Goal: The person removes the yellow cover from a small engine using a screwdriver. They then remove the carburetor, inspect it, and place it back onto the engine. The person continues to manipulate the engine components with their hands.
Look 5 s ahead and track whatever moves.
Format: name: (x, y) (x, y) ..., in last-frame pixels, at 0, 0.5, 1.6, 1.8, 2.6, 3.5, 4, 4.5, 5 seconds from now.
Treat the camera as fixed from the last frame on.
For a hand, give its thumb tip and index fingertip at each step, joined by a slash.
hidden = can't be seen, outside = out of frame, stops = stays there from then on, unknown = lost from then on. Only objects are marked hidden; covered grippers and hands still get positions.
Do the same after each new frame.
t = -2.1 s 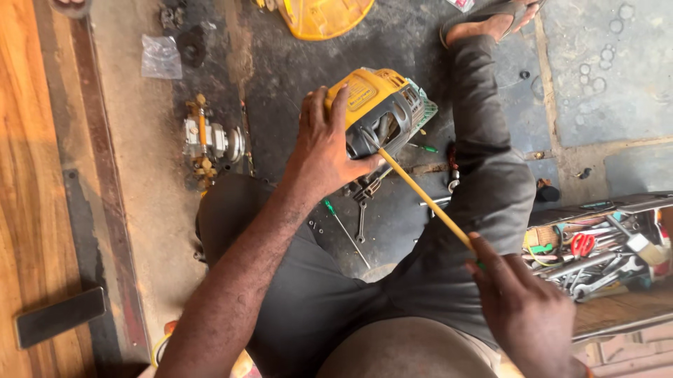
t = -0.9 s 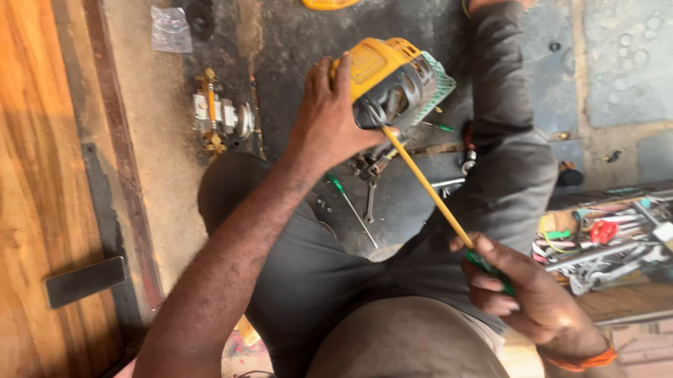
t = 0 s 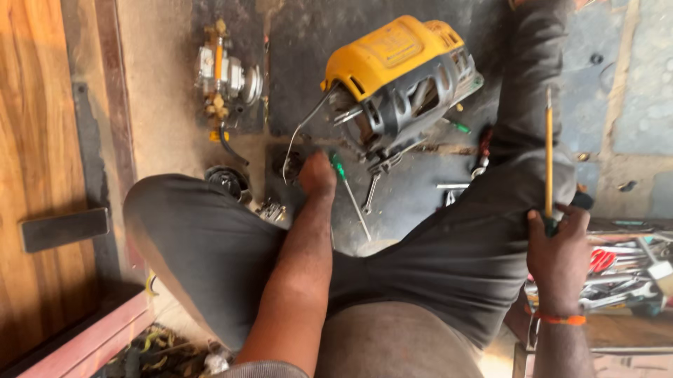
long screwdriver with yellow shaft and green handle: (549, 173) (570, 153) (551, 148) (547, 153) (432, 150) (433, 151) (448, 157) (503, 186) (517, 187)
small metal screw: hidden hidden hidden hidden (345, 39) (357, 34) (365, 52) hidden hidden
left hand: (325, 150)/(325, 153) (343, 153)/(341, 155) (436, 197)/(438, 199) (445, 185)/(451, 187) (333, 32)/(348, 26) (344, 29)/(361, 30) (357, 43)/(373, 45) (433, 63)/(450, 68) (466, 97)/(476, 84)
right hand: (532, 214)/(563, 210) (539, 202)/(569, 202) (528, 196)/(554, 195) (529, 196)/(555, 197) (459, 214)/(478, 188) (461, 216)/(473, 201) (479, 228)/(505, 202) (518, 250)/(544, 228) (536, 252)/(561, 233)

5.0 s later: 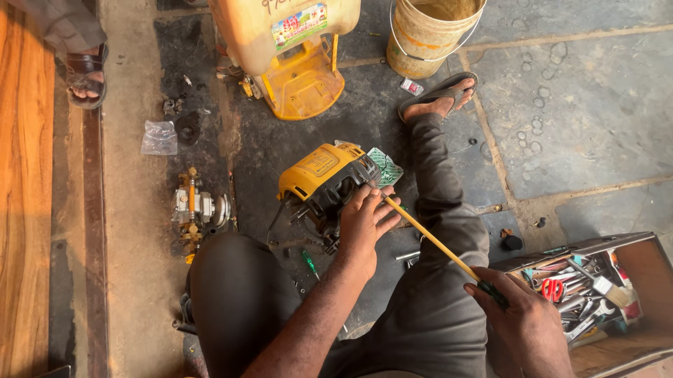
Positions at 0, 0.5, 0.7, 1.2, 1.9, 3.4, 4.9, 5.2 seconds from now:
long screwdriver with yellow shaft and green handle: (436, 244) (426, 240) (422, 242) (421, 239) (430, 242) (427, 242) (423, 234) (417, 234)
left hand: (374, 190)/(381, 181) (380, 205)/(394, 203) (387, 208)/(399, 205) (383, 208)/(399, 204) (394, 211)/(409, 213) (412, 213)/(399, 234) (357, 173)/(341, 141) (356, 171)/(341, 139)
right hand: (468, 291)/(480, 270) (449, 282)/(460, 266) (444, 287)/(456, 272) (446, 283)/(457, 265) (483, 277)/(468, 291) (469, 285)/(465, 280) (460, 274)/(462, 267) (445, 283)/(452, 265)

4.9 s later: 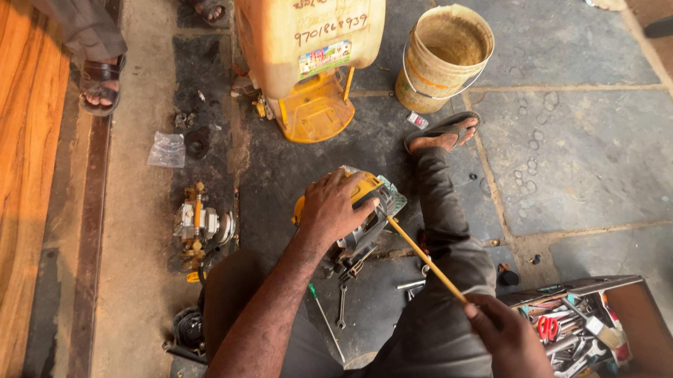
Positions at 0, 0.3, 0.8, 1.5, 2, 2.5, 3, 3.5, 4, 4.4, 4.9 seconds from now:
left hand: (375, 204)/(360, 172) (374, 202)/(361, 170) (370, 183)/(356, 176) (367, 183)/(358, 171) (368, 181)/(360, 170) (367, 182)/(358, 168) (368, 182)/(358, 170) (369, 175)/(347, 170) stops
right hand: (471, 311)/(472, 304) (459, 320)/(464, 301) (470, 314)/(479, 291) (466, 305)/(443, 314) (468, 302)/(453, 320) (464, 305)/(450, 298) (457, 307)/(444, 306) (452, 315)/(456, 281) (465, 304)/(449, 308) (448, 315)/(446, 281) (465, 309)/(444, 306)

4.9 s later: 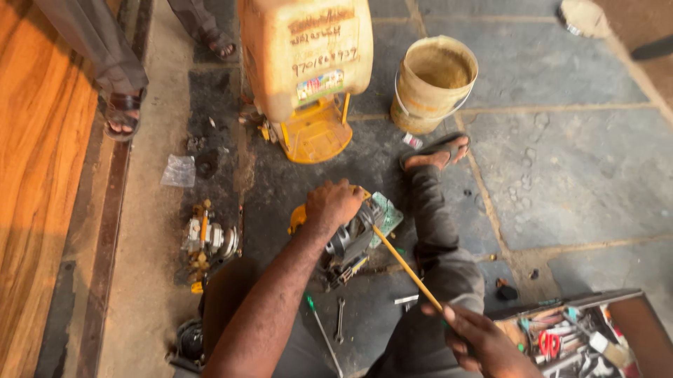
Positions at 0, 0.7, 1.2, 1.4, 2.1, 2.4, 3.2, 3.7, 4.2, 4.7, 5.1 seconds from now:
long screwdriver with yellow shaft and green handle: (417, 281) (460, 295) hidden hidden hidden hidden hidden hidden hidden hidden hidden
small engine with yellow and black cover: (339, 231) (339, 231) (339, 231) (339, 231) (346, 227) (345, 226) (324, 233) (329, 245) (327, 243) (323, 243) (325, 237)
left hand: (360, 188)/(342, 186) (342, 199)/(325, 182) (283, 200)/(276, 196) (302, 206)/(287, 197) (299, 204)/(302, 204) (307, 206)/(303, 212) (266, 202)/(272, 205) (279, 206)/(295, 217) (279, 203)/(289, 219) (303, 197)/(303, 205) (299, 188)/(303, 195)
right hand: (453, 316)/(435, 315) (453, 313)/(466, 308) (460, 311)/(449, 320) (457, 291)/(459, 314) (394, 228)/(372, 240) (390, 226)/(364, 231) (381, 238)/(367, 231) (385, 251)/(370, 246) (379, 263)/(371, 249) (369, 288)/(357, 270) (374, 296)/(354, 270)

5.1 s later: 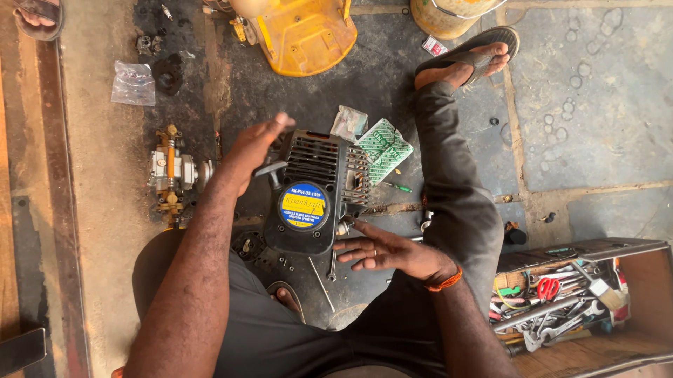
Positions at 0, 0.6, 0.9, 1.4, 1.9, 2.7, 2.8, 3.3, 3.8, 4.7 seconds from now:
small metal screw: hidden hidden hidden hidden hidden (373, 256) (379, 229) hidden hidden hidden
left hand: (278, 117)/(288, 123) (256, 162)/(232, 148) (230, 183)/(224, 195) (284, 255)/(284, 255) (306, 264)/(304, 262) (364, 254)/(373, 264) (363, 254)/(371, 265) (376, 265)/(371, 265) (371, 270)/(367, 266) (354, 286)/(344, 263)
right hand: (370, 260)/(348, 223) (391, 210)/(381, 195) (438, 180)/(432, 174) (444, 208)/(464, 192) (425, 222)/(439, 215) (380, 259)/(379, 251) (380, 238)/(383, 231) (364, 224)/(364, 214) (364, 235)/(358, 213) (430, 245)/(442, 222)

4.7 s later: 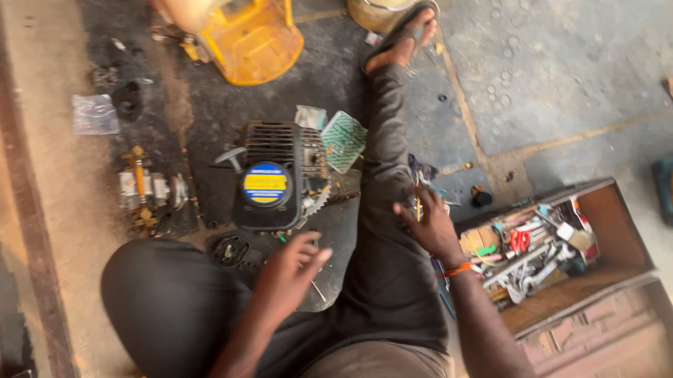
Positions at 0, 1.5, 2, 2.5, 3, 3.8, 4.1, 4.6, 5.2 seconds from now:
long screwdriver with yellow shaft and green handle: hidden (397, 124) (335, 132) (330, 138) (333, 143) (332, 135) (343, 146) (328, 158) (309, 161)
left hand: (328, 255)/(318, 238) (344, 180)/(344, 153) (327, 176)/(325, 159) (325, 178)/(322, 163) (339, 181)/(324, 161) (336, 169)/(326, 154) (334, 179)/(331, 167) (318, 218)/(297, 155) (307, 225)/(302, 160)
right hand: (395, 210)/(403, 187) (382, 141)/(377, 130) (324, 145)/(321, 133) (318, 152)/(316, 137) (316, 155)/(325, 146) (313, 149)/(330, 139) (340, 167)/(362, 65) (351, 159)/(360, 115) (317, 150)/(328, 123)

